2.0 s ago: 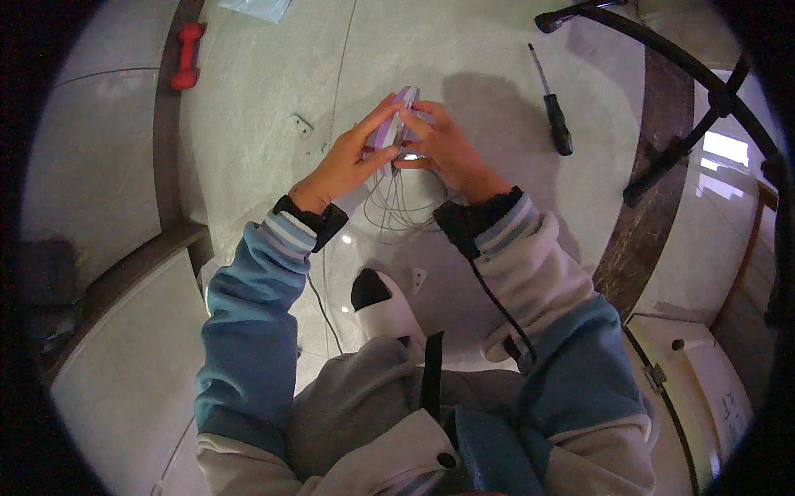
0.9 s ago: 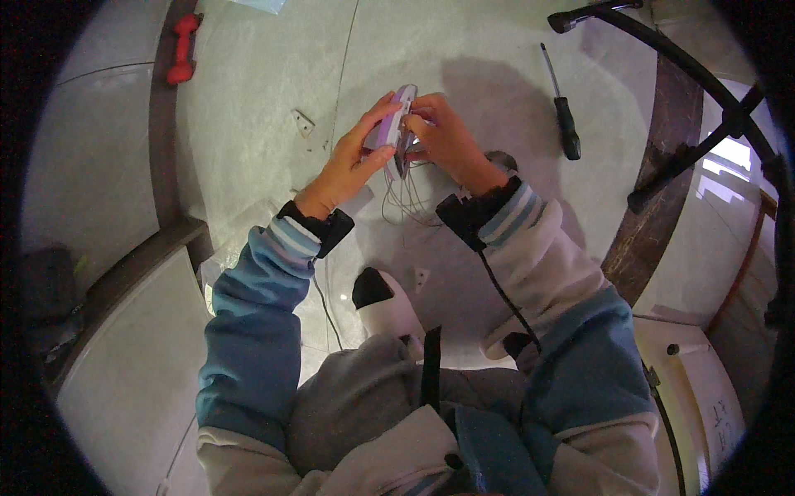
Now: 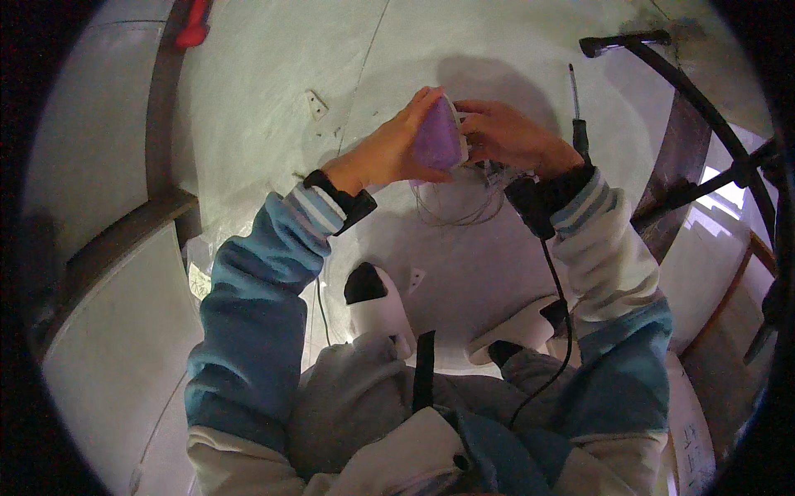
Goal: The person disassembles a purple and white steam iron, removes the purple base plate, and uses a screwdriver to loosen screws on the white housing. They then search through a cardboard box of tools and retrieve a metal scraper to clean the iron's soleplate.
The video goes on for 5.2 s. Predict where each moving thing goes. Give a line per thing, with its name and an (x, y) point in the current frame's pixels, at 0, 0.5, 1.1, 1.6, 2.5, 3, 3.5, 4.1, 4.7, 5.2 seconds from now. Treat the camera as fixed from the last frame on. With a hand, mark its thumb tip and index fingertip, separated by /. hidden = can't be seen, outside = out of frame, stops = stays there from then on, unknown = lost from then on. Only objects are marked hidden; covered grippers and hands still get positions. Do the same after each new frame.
purple iron base plate: (436, 134) (435, 140) (425, 139) (399, 121) (343, 122) (348, 113) (386, 85) (394, 86) (395, 96) (379, 114)
white iron housing with rusty plate and wires: (460, 136) (456, 141) (459, 144) (465, 152) (480, 163) (485, 166) (492, 169) (497, 165) (501, 162) (505, 160)
left hand: (444, 181)/(441, 96) (441, 185)/(447, 104) (433, 171)/(442, 95) (390, 139)/(387, 117) (321, 137)/(322, 125) (326, 124)/(325, 112) (367, 90)/(366, 78) (371, 90)/(372, 77) (374, 101)/(376, 88) (357, 124)/(354, 111)
right hand: (460, 127)/(441, 118) (454, 128)/(440, 130) (469, 141)/(462, 120) (495, 156)/(483, 129) (519, 178)/(511, 140) (525, 183)/(521, 144) (530, 191)/(528, 152) (533, 187)/(531, 148) unknown

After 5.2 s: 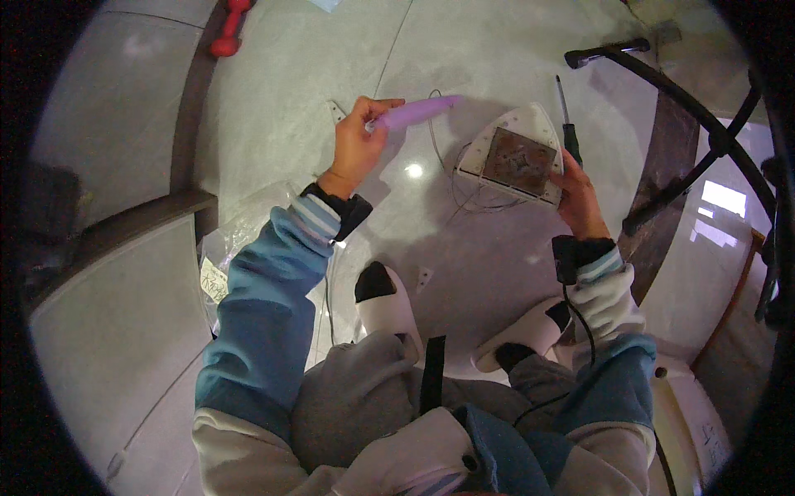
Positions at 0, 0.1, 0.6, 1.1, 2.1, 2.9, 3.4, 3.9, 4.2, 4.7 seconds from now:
purple iron base plate: (410, 113) (407, 126) (408, 141) (394, 112) (404, 112) (430, 103) stops
white iron housing with rusty plate and wires: (518, 157) (523, 156) (531, 152) (525, 153) (500, 146) stops
left hand: (390, 121)/(389, 108) (385, 134)/(388, 127) (381, 146)/(380, 138) (378, 117)/(369, 113) (381, 125)/(379, 118) (471, 150)/(473, 133) (474, 160)/(476, 143) (473, 171)/(473, 145) (478, 171)/(468, 120) (459, 152)/(458, 104)
right hand: (551, 175)/(547, 143) (556, 175)/(552, 141) (564, 170)/(561, 137) (561, 172)/(553, 135) (539, 167)/(530, 131) (537, 170)/(526, 129) (535, 171)/(523, 131) (538, 176)/(527, 131) stops

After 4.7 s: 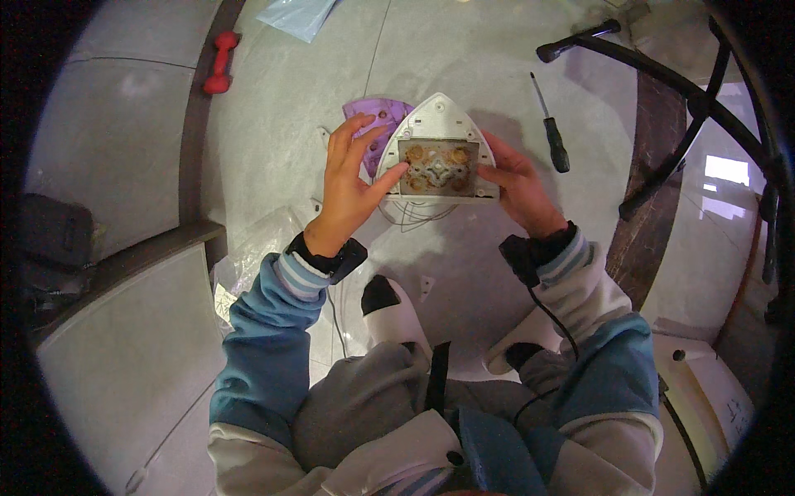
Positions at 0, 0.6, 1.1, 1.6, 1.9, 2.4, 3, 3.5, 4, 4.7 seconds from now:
white iron housing with rusty plate and wires: (439, 157) (440, 167) (445, 194) (444, 202) (443, 207) (445, 205) (442, 205) (442, 201) (438, 194) (437, 193)
left hand: (399, 165)/(386, 126) (403, 155)/(407, 144) (414, 181)/(414, 173) (413, 196)/(415, 184) (415, 201)/(414, 187) (418, 195)/(412, 190) (413, 193)/(415, 183) (413, 186)/(409, 171) (405, 189)/(411, 173) (403, 180)/(407, 177)
right hand: (479, 170)/(469, 130) (479, 181)/(465, 147) (479, 203)/(466, 172) (477, 208)/(463, 179) (476, 213)/(463, 185) (478, 212)/(465, 183) (475, 211)/(463, 184) (476, 208)/(462, 179) (475, 200)/(461, 169) unknown

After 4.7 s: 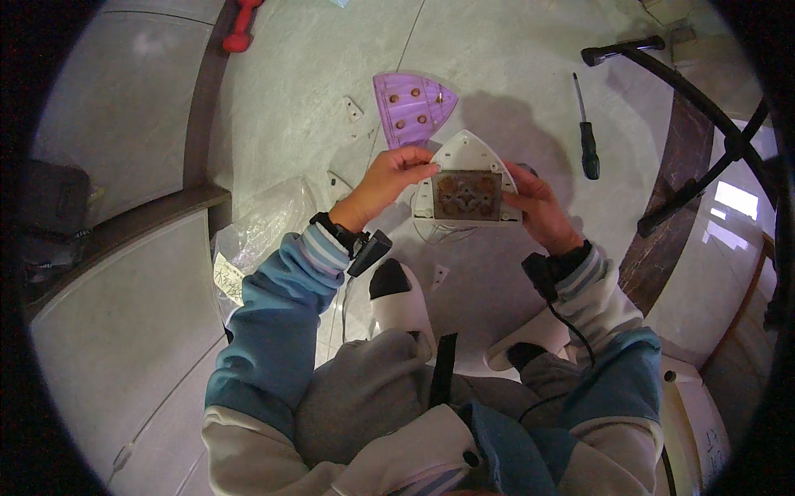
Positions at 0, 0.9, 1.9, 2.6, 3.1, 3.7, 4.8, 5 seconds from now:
white iron housing with rusty plate and wires: (467, 187) (463, 182) (469, 174) (545, 159) (537, 175) (528, 177) (524, 185) (525, 187)
left hand: (434, 170)/(437, 166) (430, 166)/(429, 157) (440, 157)/(432, 146) (568, 167)/(546, 160) (523, 161)/(502, 138) (501, 141)/(502, 162) (510, 218)/(541, 171) (509, 219)/(540, 173)

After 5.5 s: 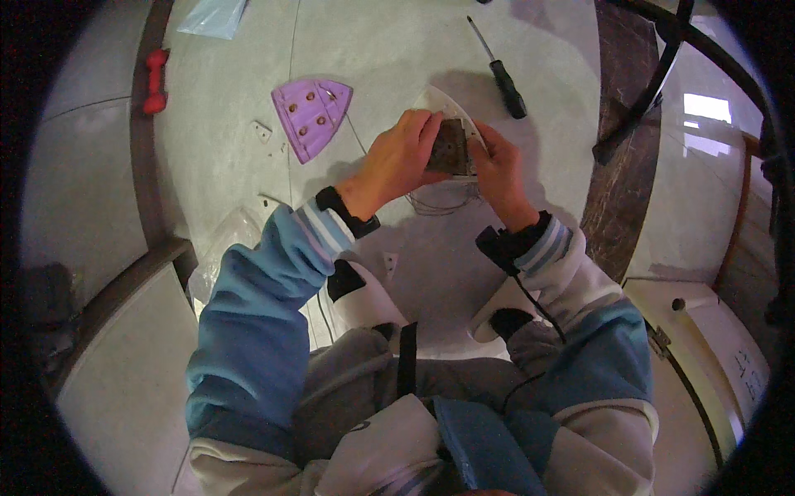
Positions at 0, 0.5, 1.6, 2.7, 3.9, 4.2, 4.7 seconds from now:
white iron housing with rusty plate and wires: (445, 139) (445, 147) (446, 142) (447, 126) (461, 101) (454, 105) (443, 100)
left hand: (444, 176)/(440, 120) (442, 184)/(439, 128) (448, 175)/(441, 126) (422, 138)/(417, 116) (372, 115)/(382, 108) (405, 113)/(397, 93) (347, 103)/(359, 96)
right hand: (470, 141)/(464, 123) (469, 146)/(463, 127) (469, 145)/(466, 123) (473, 150)/(483, 116) (496, 124)/(495, 98) (474, 131)/(488, 103) (477, 122)/(481, 96)

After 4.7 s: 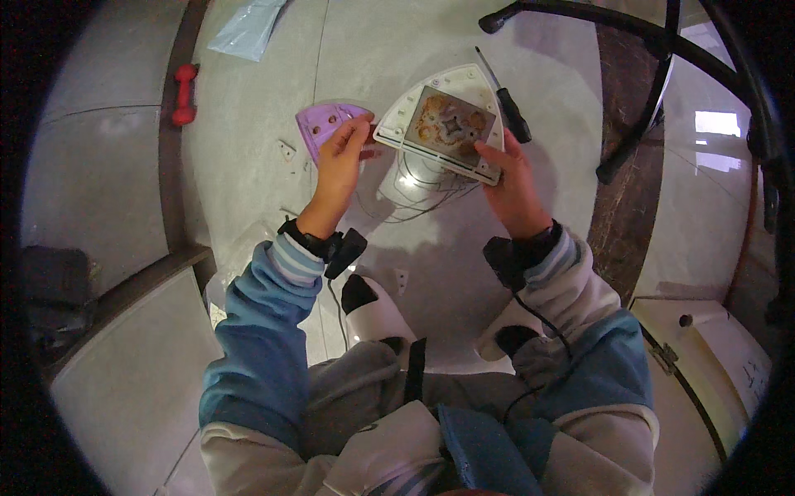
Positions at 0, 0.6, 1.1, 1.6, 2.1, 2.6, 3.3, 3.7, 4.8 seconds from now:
white iron housing with rusty plate and wires: (448, 124) (432, 113) (424, 115) (432, 111) (429, 111) (428, 119) (431, 124) (430, 126) (400, 112)
left hand: (363, 126)/(374, 121) (382, 152)/(384, 130) (381, 155)/(375, 129) (381, 165)/(383, 132) (391, 154)/(381, 124) (403, 162)/(382, 143) (417, 183)/(386, 165) (418, 183)/(382, 178) (350, 142)/(359, 122)
right hand: (479, 144)/(483, 120) (469, 136)/(472, 103) (463, 136)/(464, 102) (470, 132)/(471, 102) (473, 132)/(472, 99) (471, 134)/(458, 106) (474, 138)/(449, 105) (472, 141)/(446, 109) (466, 121)/(452, 102)

